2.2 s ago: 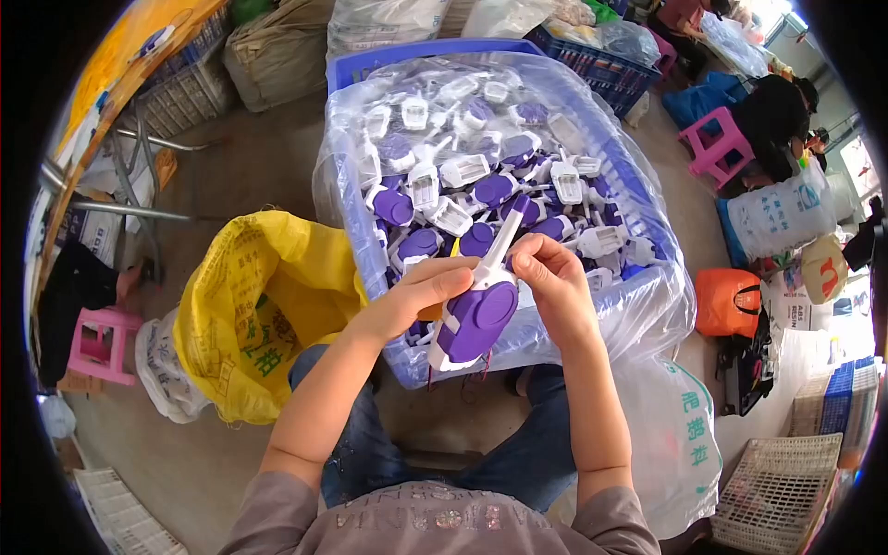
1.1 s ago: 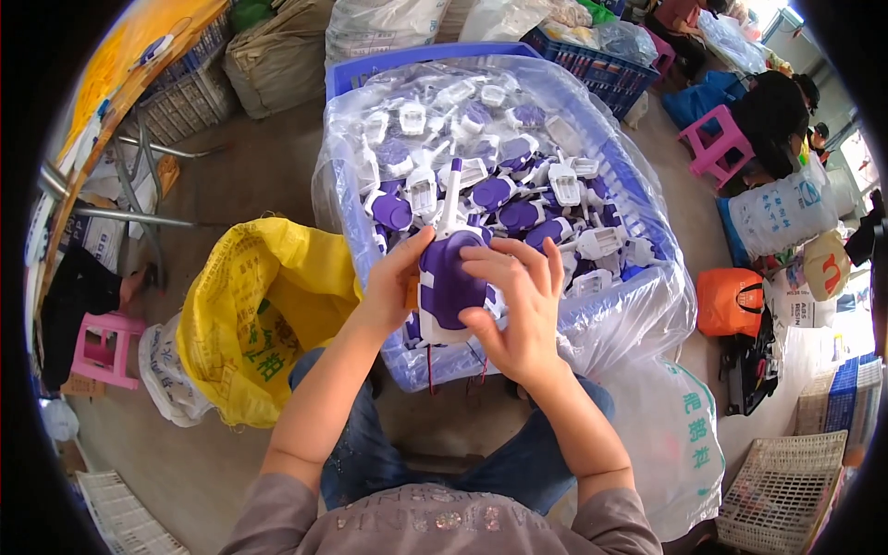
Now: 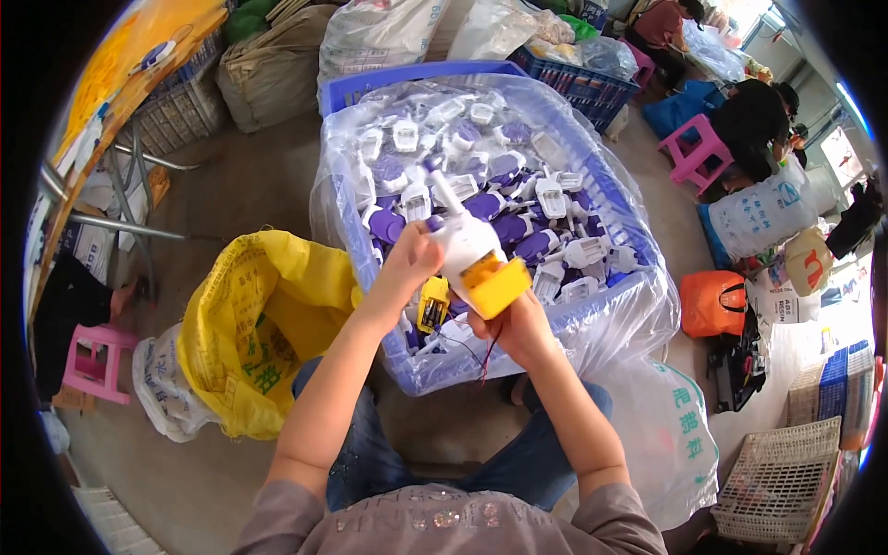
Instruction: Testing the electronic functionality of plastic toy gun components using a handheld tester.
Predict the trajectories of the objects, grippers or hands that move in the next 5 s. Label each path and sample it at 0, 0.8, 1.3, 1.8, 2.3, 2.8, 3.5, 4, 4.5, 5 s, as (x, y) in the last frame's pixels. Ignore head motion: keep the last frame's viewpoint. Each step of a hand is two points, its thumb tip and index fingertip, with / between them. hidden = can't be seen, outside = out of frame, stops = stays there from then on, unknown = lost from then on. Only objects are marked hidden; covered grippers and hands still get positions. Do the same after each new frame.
purple and white toy walkie-talkie: (466, 250) (458, 300) (407, 264) (679, 506) (667, 423) (649, 356) (609, 404) hidden hidden hidden
yellow wired tester plug: (494, 284) (534, 346) (663, 536) (607, 410) (595, 456) (665, 451) (700, 463) (676, 225) (573, 176) (539, 249)
white woven sack with green lettering: (660, 437) (660, 437) (660, 437) (649, 426) (659, 426) (650, 387) (643, 382) (650, 397) stops
left hand: (439, 244)/(444, 226) (451, 244)/(479, 265) (392, 219)/(427, 232) (720, 497)/(695, 520) (658, 408)/(655, 390) (649, 363)/(656, 337) (628, 383)/(636, 370) (426, 190)/(420, 193) (414, 164)/(392, 148) (469, 287)/(472, 251)
right hand: (504, 268)/(470, 268) (520, 381)/(541, 365) (676, 542)/(675, 533) (651, 428)/(639, 401) (602, 462)/(622, 437) (667, 451)/(693, 462) (718, 461)/(708, 441) (688, 226)/(678, 181) (579, 173)/(582, 175) (541, 238)/(533, 237)

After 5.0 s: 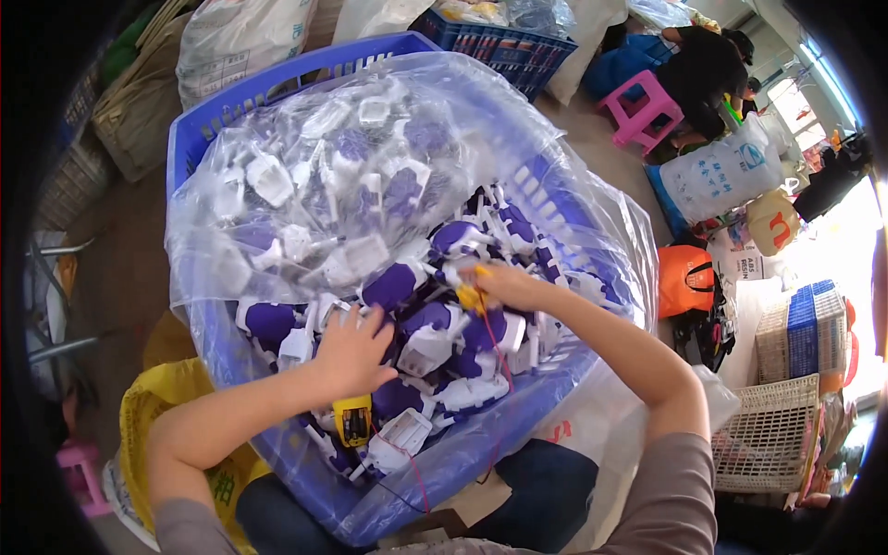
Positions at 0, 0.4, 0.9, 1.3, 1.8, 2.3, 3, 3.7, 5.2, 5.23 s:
purple and white toy walkie-talkie: hidden hidden hidden hidden hidden hidden (299, 378) (322, 408) (328, 438) (331, 435)
yellow wired tester plug: (472, 294) (467, 222) (445, 147) (395, 188) (420, 328) (482, 286) (426, 360) (360, 452) (347, 456) (349, 454)
clear plastic crate liner: (340, 166) (347, 153) (317, 52) (211, 288) stops
left hand: (389, 374)/(383, 320) (239, 248)/(253, 208) (281, 198)/(280, 178) (293, 205)/(270, 195) (372, 320)/(366, 298) (353, 328)/(324, 303) (315, 387)/(310, 348) (335, 401)/(326, 365) (295, 402)/(335, 397) (297, 400)/(336, 396)
right hand: (471, 283)/(461, 275) (456, 201)/(462, 225) (444, 127)/(438, 139) (385, 196)/(387, 193) (423, 307)/(417, 303) (496, 282)/(496, 282) (435, 344)/(430, 318) (388, 473)/(367, 426) (336, 434)/(351, 439) (336, 429)/(353, 435)

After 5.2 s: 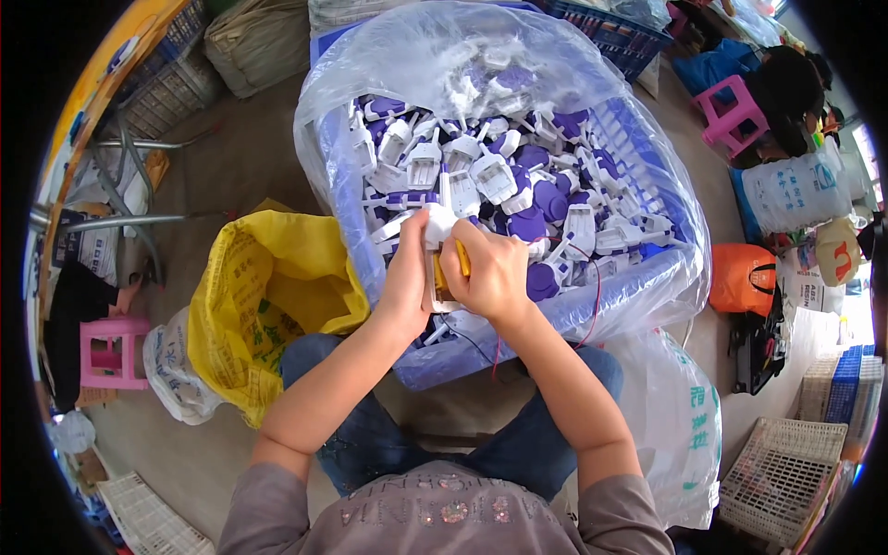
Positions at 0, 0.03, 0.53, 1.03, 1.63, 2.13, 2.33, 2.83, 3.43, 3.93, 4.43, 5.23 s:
purple and white toy walkie-talkie: (440, 247) (442, 247) (426, 242) (512, 238) (460, 259) (470, 311) (471, 325) (474, 307) (436, 192) (449, 183) (389, 183) (354, 171)
yellow wired tester plug: (451, 265) (453, 265) (436, 264) (427, 277) (412, 298) (419, 311) (419, 315) (421, 304) (430, 243) (465, 213) (438, 179) hidden
left hand: (425, 208)/(455, 218) (426, 209)/(456, 218) (401, 201)/(433, 209) (401, 221)/(471, 198) (387, 269)/(454, 205) (440, 296)/(490, 280) (436, 293)/(489, 279) (453, 285)/(490, 263) (361, 175)/(437, 164) (388, 185)/(419, 193) (336, 154)/(394, 139) (300, 155)/(337, 130)
right hand: (450, 241)/(460, 250) (451, 239)/(462, 248) (435, 241)/(446, 244) (455, 270)/(476, 222) (504, 226)/(495, 214) (504, 245)/(493, 244) (511, 255)/(496, 255) (513, 244)/(511, 246) (509, 205)/(451, 214) (495, 215)/(458, 216) (528, 193)/(518, 186) (453, 286)/(448, 267)

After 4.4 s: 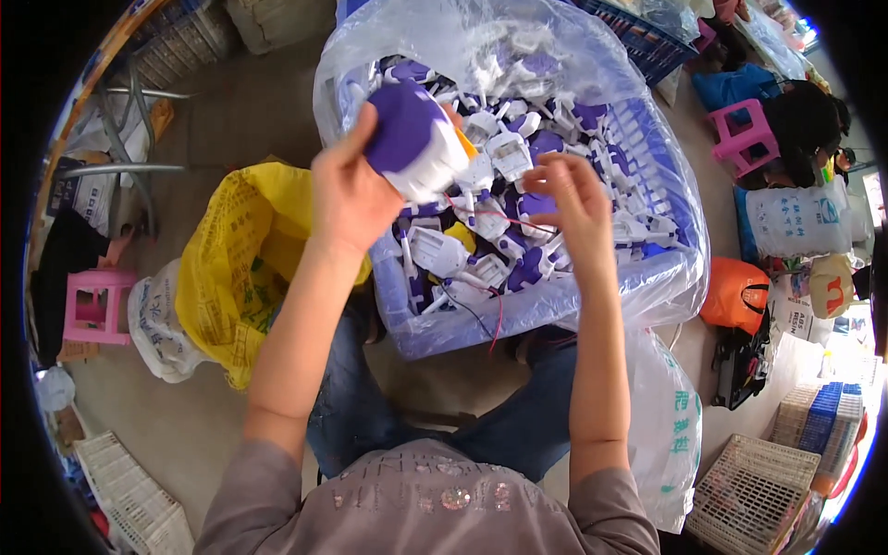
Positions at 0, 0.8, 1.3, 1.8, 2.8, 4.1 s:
purple and white toy walkie-talkie: (413, 140) (378, 124) (367, 126) (392, 140) (461, 312) (476, 289)
yellow walkie-talkie with exposed batteries: (459, 239) (459, 239) (459, 239) (447, 264) (531, 281) (519, 235)
purple and white toy walkie-talkie: (437, 251) (409, 234) (493, 140) hidden hidden hidden
left hand: (364, 103)/(424, 98) (325, 102)/(367, 81) (314, 108)/(369, 88) (342, 117)/(371, 104) (500, 244)/(504, 277) (502, 229)/(518, 238)
right hand: (549, 171)/(538, 164) (457, 258)/(455, 239) (530, 180)/(530, 161) (460, 241)/(449, 235) (548, 244)/(533, 237) (528, 238)/(573, 204)

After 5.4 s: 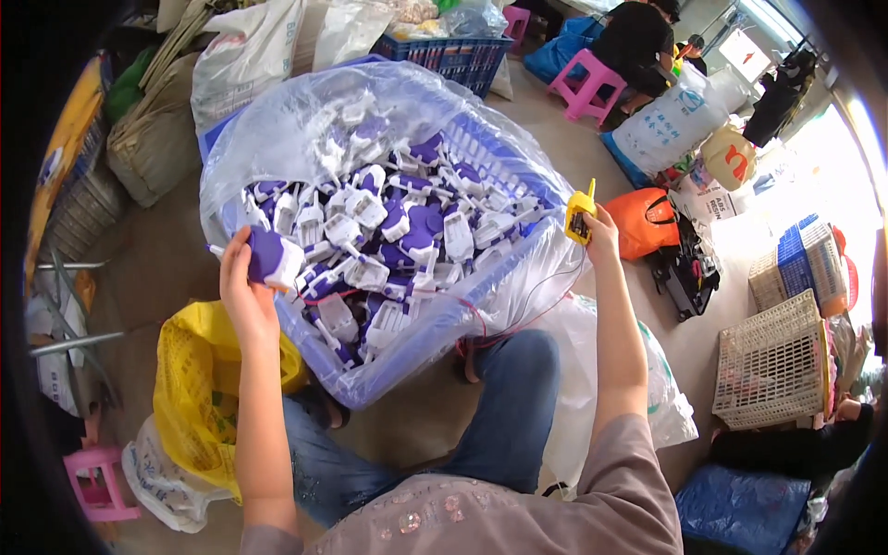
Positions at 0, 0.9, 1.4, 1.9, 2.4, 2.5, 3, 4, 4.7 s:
purple and white toy walkie-talkie: (271, 258) (324, 255) (320, 259) (369, 232) (362, 250) (361, 253) (342, 263) (358, 278) (380, 302)
yellow wired tester plug: hidden hidden hidden (355, 266) (342, 285) (342, 286) (362, 274) hidden hidden
yellow walkie-talkie with exposed batteries: (580, 218) (537, 213) stops
left hand: (240, 249)/(245, 228) (308, 244)/(312, 224) (300, 247)/(306, 228) (301, 232)/(318, 203) (325, 242)/(348, 230) (318, 238)/(343, 227) (283, 237)/(355, 220) (284, 245)/(355, 243) (318, 262)/(371, 258)
right hand: (584, 212)/(588, 201) (570, 200)/(588, 194) (556, 186)/(579, 176) (369, 273)/(389, 200) (359, 291)/(380, 220) (356, 295)/(377, 220) (380, 258)/(345, 285) (370, 284)/(363, 271) (392, 237)/(373, 211)

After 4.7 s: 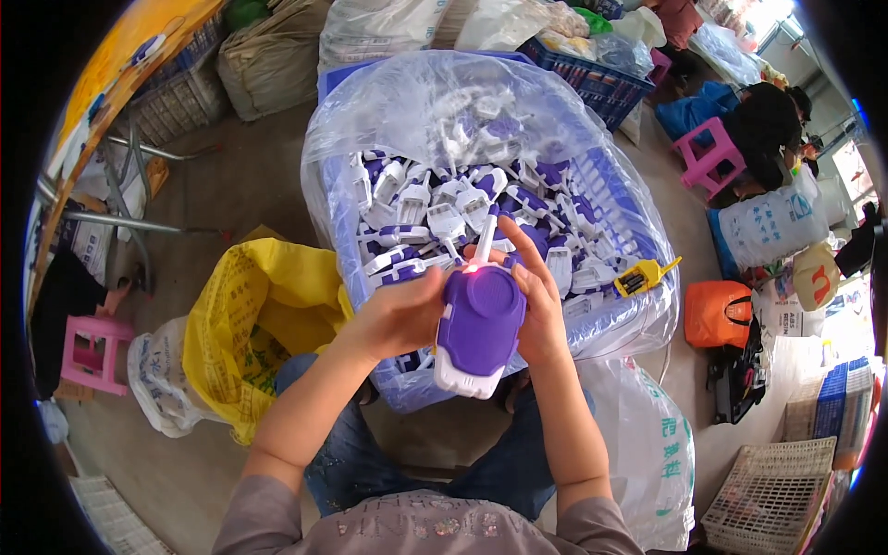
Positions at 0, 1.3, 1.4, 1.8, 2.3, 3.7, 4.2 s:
purple and white toy walkie-talkie: (479, 326) (464, 302) (448, 264) (439, 245) (464, 248) hidden hidden
yellow wired tester plug: hidden (419, 313) (414, 292) (423, 287) (476, 296) (513, 225) (475, 224)
left hand: (432, 263)/(484, 275) (428, 268)/(462, 254) (399, 234)/(439, 222) (375, 230)/(416, 216) (437, 286)/(401, 205) (418, 323)/(419, 318) (421, 262)/(424, 241)
right hand: (518, 266)/(501, 225) (483, 303)/(493, 227) (506, 263)/(488, 235) (472, 289)/(439, 264) (506, 275)/(447, 269) (532, 230)/(509, 234) (457, 241)/(488, 218)

